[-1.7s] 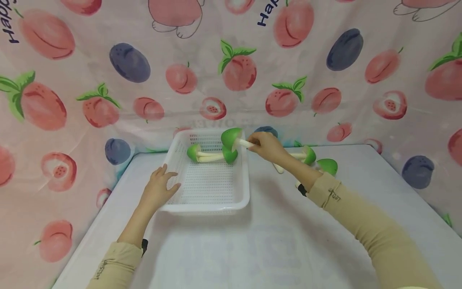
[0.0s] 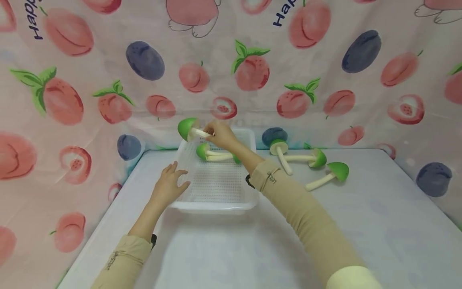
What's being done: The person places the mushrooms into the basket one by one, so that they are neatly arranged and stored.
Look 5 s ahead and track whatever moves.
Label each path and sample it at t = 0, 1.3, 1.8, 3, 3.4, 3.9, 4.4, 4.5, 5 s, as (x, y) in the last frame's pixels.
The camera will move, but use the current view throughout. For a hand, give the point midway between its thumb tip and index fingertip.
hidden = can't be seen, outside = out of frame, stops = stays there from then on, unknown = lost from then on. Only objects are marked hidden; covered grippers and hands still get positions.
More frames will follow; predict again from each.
green-capped toy mushroom: (196, 132) (201, 156) (201, 161) (207, 165) stops
right hand: (206, 137) (211, 159) (210, 163) (214, 164) (211, 158) (213, 152) (223, 143) (226, 142) (246, 139)

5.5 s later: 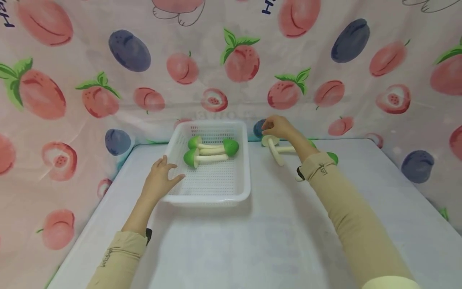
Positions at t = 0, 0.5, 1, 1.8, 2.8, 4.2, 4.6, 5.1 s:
green-capped toy mushroom: (331, 159) (331, 159) (331, 159) (331, 159) (320, 168) (310, 159) (296, 156) (276, 153)
right hand: (264, 132) (290, 133) (318, 145) (326, 155) (325, 160) (312, 146) (299, 142) (284, 141)

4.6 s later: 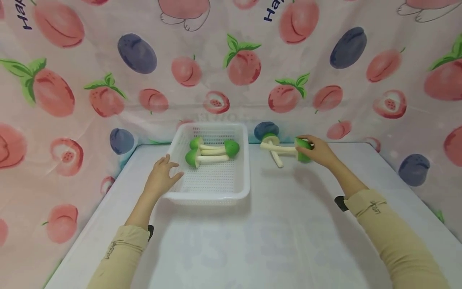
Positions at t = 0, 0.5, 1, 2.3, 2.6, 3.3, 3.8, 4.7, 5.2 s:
green-capped toy mushroom: (292, 149) (277, 148) (258, 147) (222, 150) (220, 151) (218, 160) (217, 162) stops
right hand: (298, 143) (283, 142) (268, 140) (230, 143) (227, 146) (225, 153) (224, 155) stops

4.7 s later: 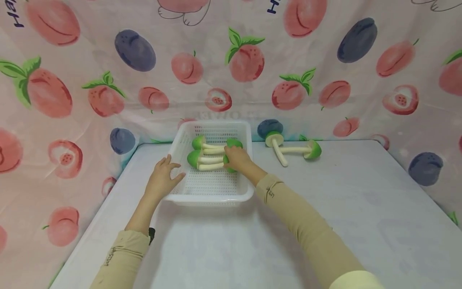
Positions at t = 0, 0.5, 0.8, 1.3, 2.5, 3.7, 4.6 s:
right hand: (226, 160) (224, 157) (225, 153) (225, 145) (258, 144) (278, 147) (279, 151)

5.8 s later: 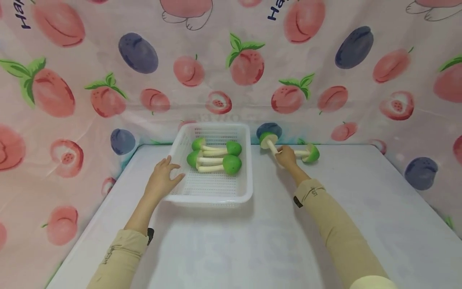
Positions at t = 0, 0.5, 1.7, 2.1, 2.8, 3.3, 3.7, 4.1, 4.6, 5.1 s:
green-capped toy mushroom: (271, 146) (274, 142) (265, 139) (256, 140) (240, 139) (223, 145) (212, 152) (207, 160) (201, 168) (198, 170)
right hand: (277, 152) (280, 151) (271, 150) (264, 151) (248, 150) (235, 153) (226, 158) (222, 164) (216, 170) (211, 172)

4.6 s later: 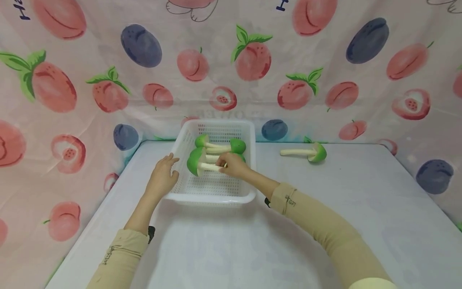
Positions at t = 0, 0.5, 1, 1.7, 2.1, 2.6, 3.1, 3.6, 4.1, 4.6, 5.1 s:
right hand: (219, 169) (214, 170) (214, 172) (213, 173) (212, 169) (210, 155) (215, 149) (230, 145) (252, 140) (274, 142) (298, 141)

